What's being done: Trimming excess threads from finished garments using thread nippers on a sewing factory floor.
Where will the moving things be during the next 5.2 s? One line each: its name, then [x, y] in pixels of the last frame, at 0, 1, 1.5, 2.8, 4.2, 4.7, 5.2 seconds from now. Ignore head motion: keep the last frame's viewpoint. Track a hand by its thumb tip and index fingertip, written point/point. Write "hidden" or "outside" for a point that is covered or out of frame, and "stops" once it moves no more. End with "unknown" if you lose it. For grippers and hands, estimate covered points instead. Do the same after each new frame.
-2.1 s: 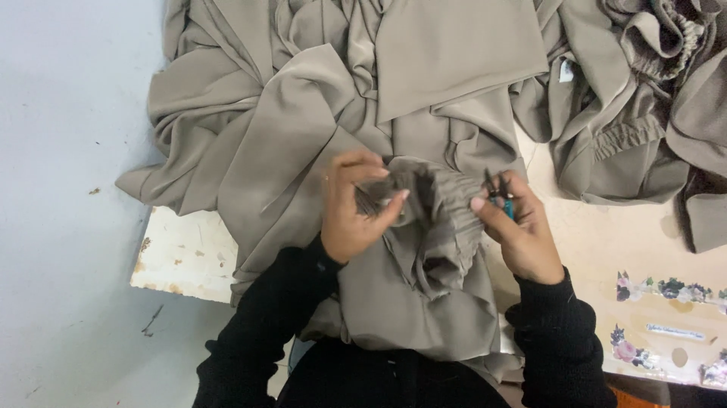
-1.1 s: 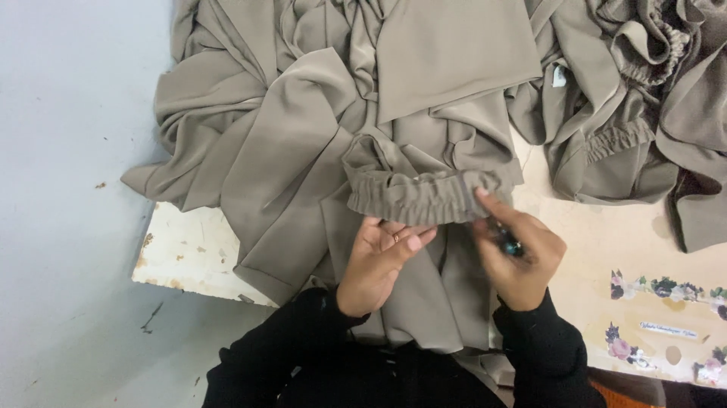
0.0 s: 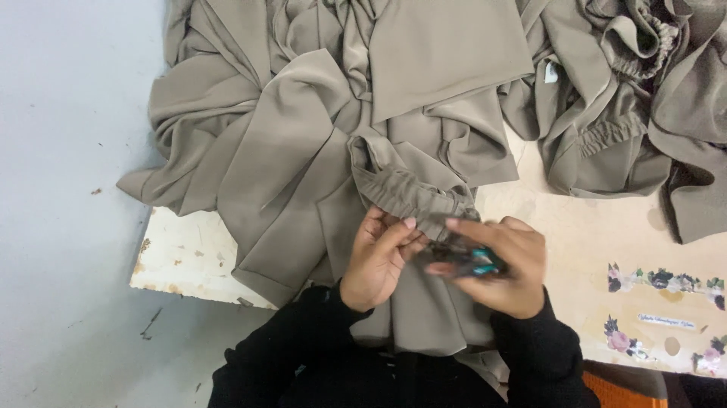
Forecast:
taupe garment with elastic waistband: [415, 249] [406, 215] [393, 228] [410, 247] [413, 245] [409, 248] [409, 249]
teal and black thread nippers: [473, 264] [343, 340] [525, 211] [489, 198] [467, 198] [472, 200] [482, 207]
left hand: [410, 221]/[406, 209] [346, 214]/[355, 205] [326, 199]/[338, 191] [429, 194]/[420, 148] [429, 195]/[422, 153] [429, 202]/[416, 141] [431, 208]/[415, 142]
right hand: [430, 272]/[454, 227] [353, 297]/[360, 307] [490, 183]/[505, 177] [462, 178]/[467, 171] [454, 194]/[467, 191] [457, 199]/[472, 193] [459, 208]/[478, 193]

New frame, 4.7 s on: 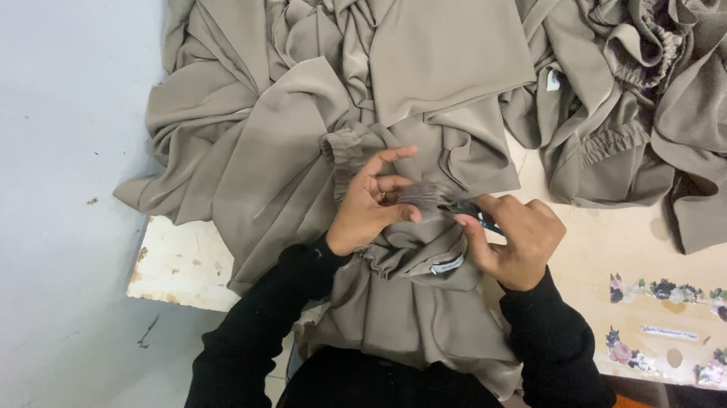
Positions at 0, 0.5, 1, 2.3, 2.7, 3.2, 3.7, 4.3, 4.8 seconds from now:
teal and black thread nippers: [471, 213] [481, 220] [519, 233] [465, 231] [469, 236] [473, 242] [464, 223] [459, 221] [486, 210]
left hand: [427, 215]/[414, 152] [429, 221]/[413, 153] [427, 216]/[413, 156] [431, 214]/[412, 155] [435, 217]/[420, 172] [434, 229]/[415, 160] [427, 215]/[397, 140] [428, 219]/[406, 149] [420, 201]/[430, 190]
right hand: [455, 212]/[471, 206] [457, 222]/[477, 206] [490, 236]/[499, 216] [445, 224]/[457, 208] [452, 210]/[441, 209] [441, 238]/[460, 220] [449, 219]/[462, 213] [441, 217]/[455, 213] [460, 192]/[463, 191]

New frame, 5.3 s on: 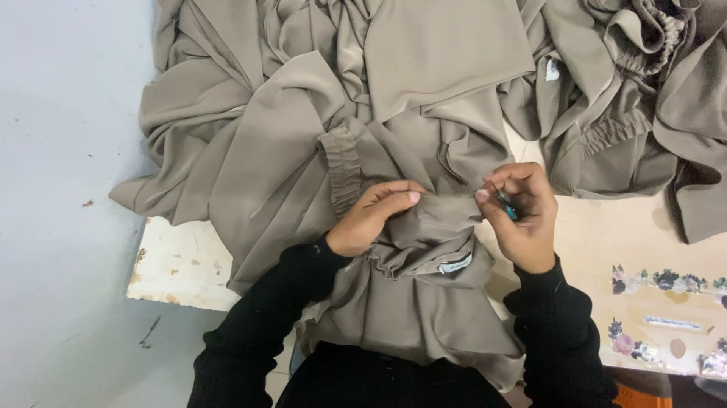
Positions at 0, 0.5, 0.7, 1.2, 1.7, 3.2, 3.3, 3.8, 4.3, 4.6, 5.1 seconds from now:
teal and black thread nippers: [504, 204] [491, 215] [488, 214] [485, 215] [498, 207] [529, 192] [477, 204] [519, 188] [439, 209] [460, 210] [475, 220]
left hand: [412, 193]/[425, 192] [418, 191]/[433, 191] [418, 195]/[433, 194] [421, 196]/[437, 198] [395, 171]/[415, 174] [393, 184]/[411, 190] [398, 183]/[422, 184] [430, 224]/[416, 159] [424, 216]/[406, 154] [418, 225]/[415, 155] [402, 188]/[414, 187]
right hand: [479, 194]/[494, 179] [464, 208]/[473, 203] [460, 206]/[469, 203] [459, 204]/[467, 200] [452, 207]/[469, 191] [485, 175]/[489, 164] [436, 210]/[442, 178] [487, 168]/[505, 156] [434, 211]/[441, 206] [447, 207]/[454, 198] [449, 216]/[449, 210]

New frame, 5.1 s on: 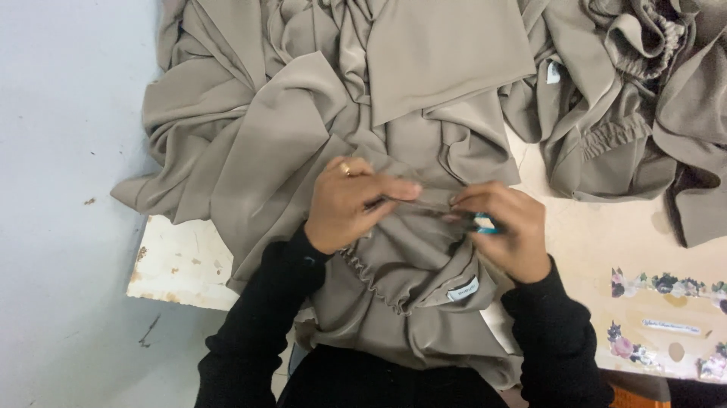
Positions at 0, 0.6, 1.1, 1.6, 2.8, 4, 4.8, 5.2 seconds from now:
taupe garment with elastic waistband: [409, 266] [408, 275] [406, 267] [405, 269] [403, 269] [402, 303] [390, 305] [397, 292]
teal and black thread nippers: [477, 222] [478, 258] [451, 223] [449, 222] [501, 212] [494, 279] [434, 293] [449, 339]
left hand: [405, 190]/[417, 188] [413, 218]/[406, 228] [414, 228]/[411, 231] [418, 232]/[413, 235] [402, 181]/[406, 183] [397, 216]/[392, 230] [372, 224]/[372, 218] [372, 231]/[372, 225]
right hand: [451, 218]/[451, 212] [429, 272]/[462, 232] [451, 227]/[452, 209] [445, 225]/[445, 210] [485, 218]/[497, 196] [459, 268]/[468, 248] [417, 271]/[420, 252] [437, 336]/[437, 320]

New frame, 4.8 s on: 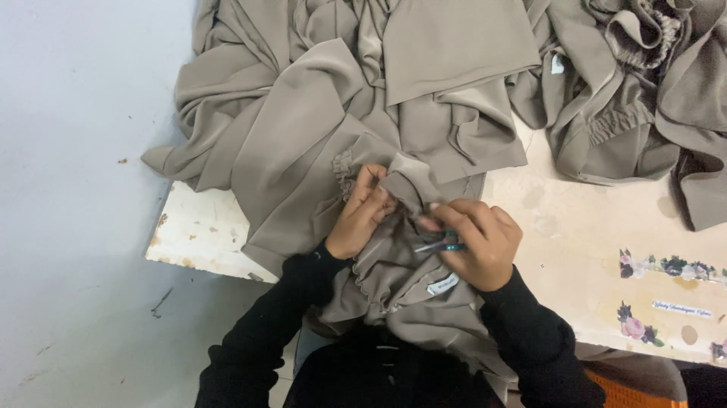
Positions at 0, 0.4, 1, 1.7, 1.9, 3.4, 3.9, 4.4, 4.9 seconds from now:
taupe garment with elastic waistband: [400, 261] [406, 256] [404, 259] [405, 258] [403, 259] [480, 200] [462, 211] [440, 223] [432, 240]
teal and black thread nippers: [443, 244] [457, 292] [416, 201] [410, 198] [409, 200] hidden hidden outside [539, 132]
left hand: [384, 184]/[384, 183] [384, 195]/[384, 193] [391, 197]/[396, 193] [394, 200]/[400, 191] [394, 199]/[400, 190] [381, 46]/[365, 42] unknown
right hand: [426, 223]/[430, 204] [446, 287]/[445, 277] [423, 193]/[419, 193] [426, 193]/[416, 190] [427, 196]/[415, 192] outside unknown

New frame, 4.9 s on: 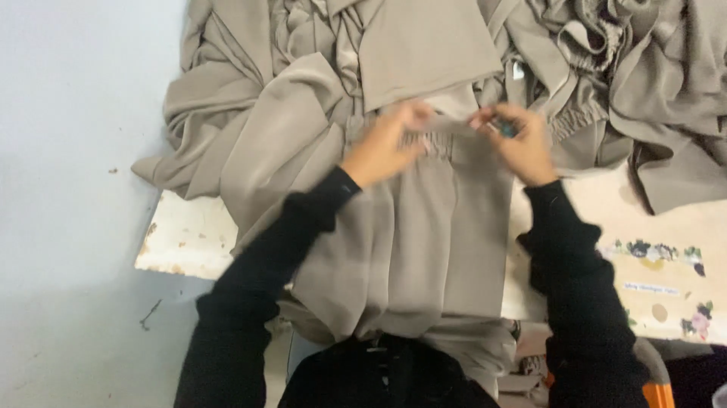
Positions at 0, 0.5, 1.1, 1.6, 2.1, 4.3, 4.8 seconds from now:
taupe garment with elastic waistband: [415, 232] [420, 232] [418, 226] [418, 226] [416, 228] [560, 404] [566, 394]
teal and black thread nippers: [503, 127] [467, 167] [461, 162] [473, 163] [464, 157] hidden hidden
left hand: [427, 149]/[426, 111] [436, 205]/[432, 130] [434, 208]/[426, 125] [435, 208]/[425, 125] [435, 209]/[425, 124] [513, 396]/[555, 390] unknown
right hand: [470, 127]/[470, 116] [438, 184]/[436, 159] [446, 155]/[439, 149] [470, 163]/[452, 149] [434, 152]/[432, 149] unknown

